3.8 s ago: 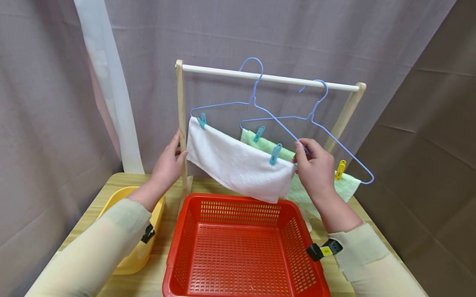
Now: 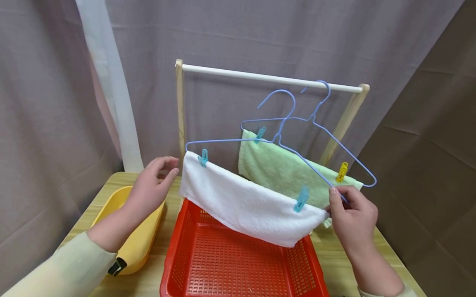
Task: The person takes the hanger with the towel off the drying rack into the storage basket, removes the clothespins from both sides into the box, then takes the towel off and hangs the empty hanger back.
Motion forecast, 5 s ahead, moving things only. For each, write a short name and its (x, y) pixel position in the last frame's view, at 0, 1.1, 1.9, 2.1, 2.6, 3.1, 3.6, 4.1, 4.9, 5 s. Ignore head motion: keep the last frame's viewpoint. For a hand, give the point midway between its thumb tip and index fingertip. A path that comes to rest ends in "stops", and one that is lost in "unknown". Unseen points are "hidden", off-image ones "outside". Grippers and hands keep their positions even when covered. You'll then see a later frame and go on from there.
blue wire hanger: (278, 143) (271, 155) (269, 158) (269, 158) (272, 160) (269, 164) (268, 166) (268, 166) (272, 162) (272, 162)
white towel: (248, 206) (251, 218) (250, 219) stops
teal clothespin: (204, 158) (196, 174) (193, 178) (193, 180) (194, 183) (193, 190) (192, 190) (189, 188) (184, 188) (182, 189)
teal clothespin: (301, 199) (300, 209) (298, 209) (299, 209) (302, 211) stops
left hand: (187, 166) (205, 170) (203, 179) (202, 180) (203, 185) (201, 189) (199, 189) (193, 185) (190, 182) (188, 183)
right hand: (338, 191) (336, 199) (334, 199) (334, 199) (338, 201) (337, 202) (337, 204) (336, 204) (339, 204) (340, 204)

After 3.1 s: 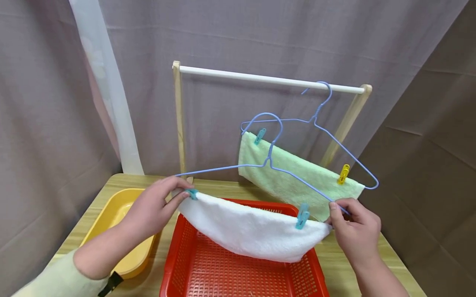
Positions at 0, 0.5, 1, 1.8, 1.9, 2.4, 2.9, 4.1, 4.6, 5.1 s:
teal clothespin: (192, 194) (191, 195) (188, 193) (182, 193) (180, 193) (174, 197) (163, 199) (145, 190) (143, 193) (144, 195)
left hand: (200, 193) (198, 193) (192, 189) (189, 187) (187, 187) (182, 191) (175, 191) (163, 187) (161, 192) (159, 196)
right hand: (339, 206) (339, 208) (338, 208) (341, 208) (342, 208) (343, 209) (343, 210) (346, 212) stops

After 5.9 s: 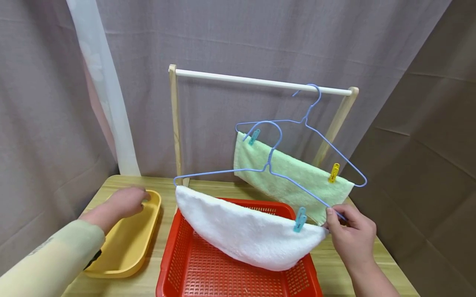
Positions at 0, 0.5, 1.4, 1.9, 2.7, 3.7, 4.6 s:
teal clothespin: hidden hidden (146, 205) (138, 210) stops
left hand: (153, 204) (153, 207) (152, 208) (154, 207) (161, 199) (174, 214) (205, 219)
right hand: (336, 211) (336, 212) (333, 211) (333, 210) (330, 209) (328, 209) (325, 209)

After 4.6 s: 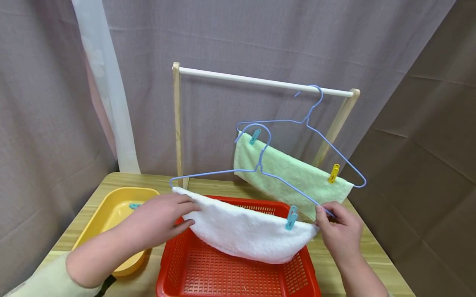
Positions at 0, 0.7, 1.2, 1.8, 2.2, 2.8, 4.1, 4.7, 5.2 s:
white towel: (243, 230) (250, 234) (256, 237) (253, 245) (253, 248) (255, 250) (260, 250) (258, 247) (258, 243)
left hand: (206, 217) (244, 214) (265, 215) (286, 216) (296, 220) (302, 220) (303, 221) (301, 214) (295, 208)

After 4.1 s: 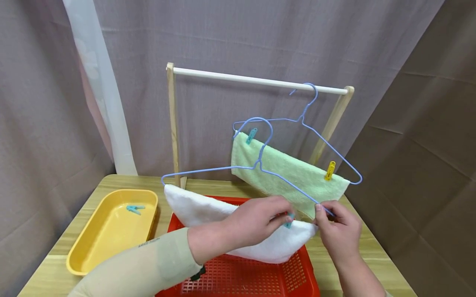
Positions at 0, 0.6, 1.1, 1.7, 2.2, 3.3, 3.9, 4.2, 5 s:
white towel: (257, 248) (256, 246) (255, 241) (250, 240) (248, 235) (239, 227) stops
teal clothespin: (289, 219) (288, 214) (281, 209) (269, 206) (258, 202) (220, 193) (198, 193) (184, 192) (151, 198)
left hand: (299, 219) (297, 212) (291, 207) (280, 207) (268, 201) (236, 195) (213, 194) (199, 194) (167, 197)

